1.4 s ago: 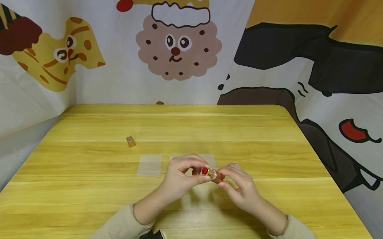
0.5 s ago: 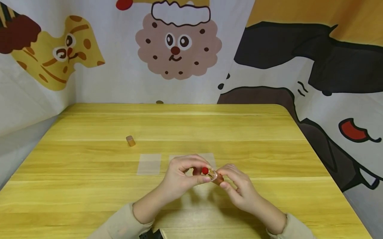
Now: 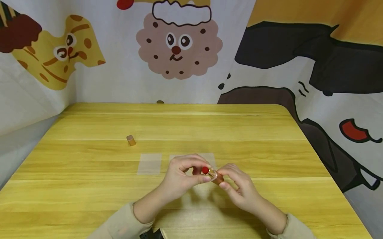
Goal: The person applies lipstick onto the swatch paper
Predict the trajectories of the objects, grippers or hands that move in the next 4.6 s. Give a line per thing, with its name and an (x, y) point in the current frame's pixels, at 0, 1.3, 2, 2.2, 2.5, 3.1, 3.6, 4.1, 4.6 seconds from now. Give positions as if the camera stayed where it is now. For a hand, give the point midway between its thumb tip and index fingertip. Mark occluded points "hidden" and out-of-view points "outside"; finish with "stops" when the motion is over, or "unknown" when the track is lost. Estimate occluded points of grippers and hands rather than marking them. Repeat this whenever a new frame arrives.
red lipstick in gold tube: (214, 175) (213, 171) (214, 165) (214, 163) (214, 162) (206, 160) (193, 160) (178, 156) (173, 156)
left hand: (212, 176) (210, 171) (184, 161) (176, 160) (165, 160) (144, 159) (143, 163) (142, 164) unknown
right hand: (219, 181) (219, 174) (221, 169) (221, 167) (221, 165) (213, 164) (200, 163) (185, 160) (178, 159)

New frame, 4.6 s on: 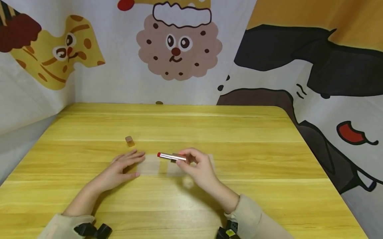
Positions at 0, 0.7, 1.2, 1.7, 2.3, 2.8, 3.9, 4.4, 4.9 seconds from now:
red lipstick in gold tube: (173, 157) (168, 155) (162, 156) (161, 157) (160, 158) (160, 158) (159, 162) stops
right hand: (178, 160) (171, 156) (165, 158) (162, 159) (161, 159) (161, 160) (160, 165) stops

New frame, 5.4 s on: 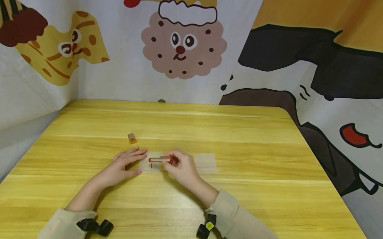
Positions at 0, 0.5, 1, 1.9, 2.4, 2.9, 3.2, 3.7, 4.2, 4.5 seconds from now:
red lipstick in gold tube: (163, 159) (165, 156) (169, 150) (179, 146) (184, 144) (186, 143) (189, 143) (193, 144) (198, 145) (201, 146)
right hand: (164, 161) (168, 157) (172, 152) (183, 149) (188, 147) (191, 146) (193, 145) (198, 146) (203, 146) (206, 147)

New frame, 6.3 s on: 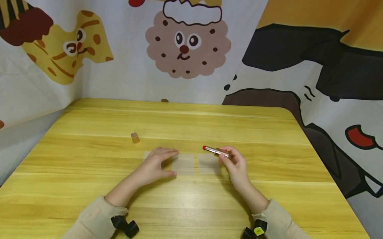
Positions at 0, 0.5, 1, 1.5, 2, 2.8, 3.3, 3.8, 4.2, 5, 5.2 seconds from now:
red lipstick in gold tube: (216, 151) (215, 152) (215, 152) (215, 152) (214, 152) (211, 152) (211, 151) (204, 152) (200, 153) (197, 154) (196, 154)
right hand: (221, 153) (220, 153) (220, 153) (220, 153) (219, 153) (216, 153) (215, 152) (209, 152) (204, 153) (199, 155) (198, 155)

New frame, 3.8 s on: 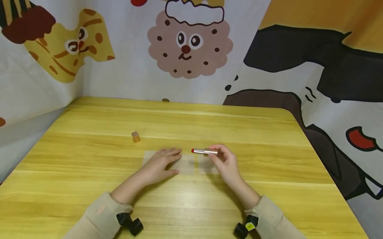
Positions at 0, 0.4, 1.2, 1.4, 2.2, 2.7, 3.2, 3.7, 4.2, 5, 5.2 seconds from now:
red lipstick in gold tube: (205, 152) (201, 153) (198, 154) (197, 154) (195, 154) (194, 155) (193, 159) (193, 161) (198, 154) (203, 149) (205, 149)
right hand: (210, 152) (205, 154) (200, 155) (199, 155) (196, 155) (194, 156) (193, 161) (192, 163) (201, 154) (208, 151) (210, 151)

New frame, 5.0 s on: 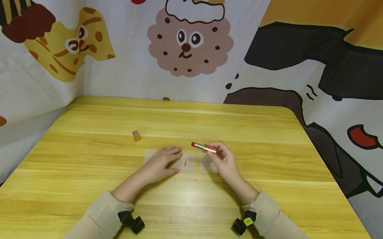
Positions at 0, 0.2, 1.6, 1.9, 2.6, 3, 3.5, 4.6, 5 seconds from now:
red lipstick in gold tube: (204, 147) (205, 147) (212, 145) (216, 146) (223, 146) (225, 147) (227, 148) (229, 149) (231, 148)
right hand: (209, 150) (210, 150) (217, 148) (220, 148) (227, 149) (230, 149) (232, 151) (234, 151) (235, 150)

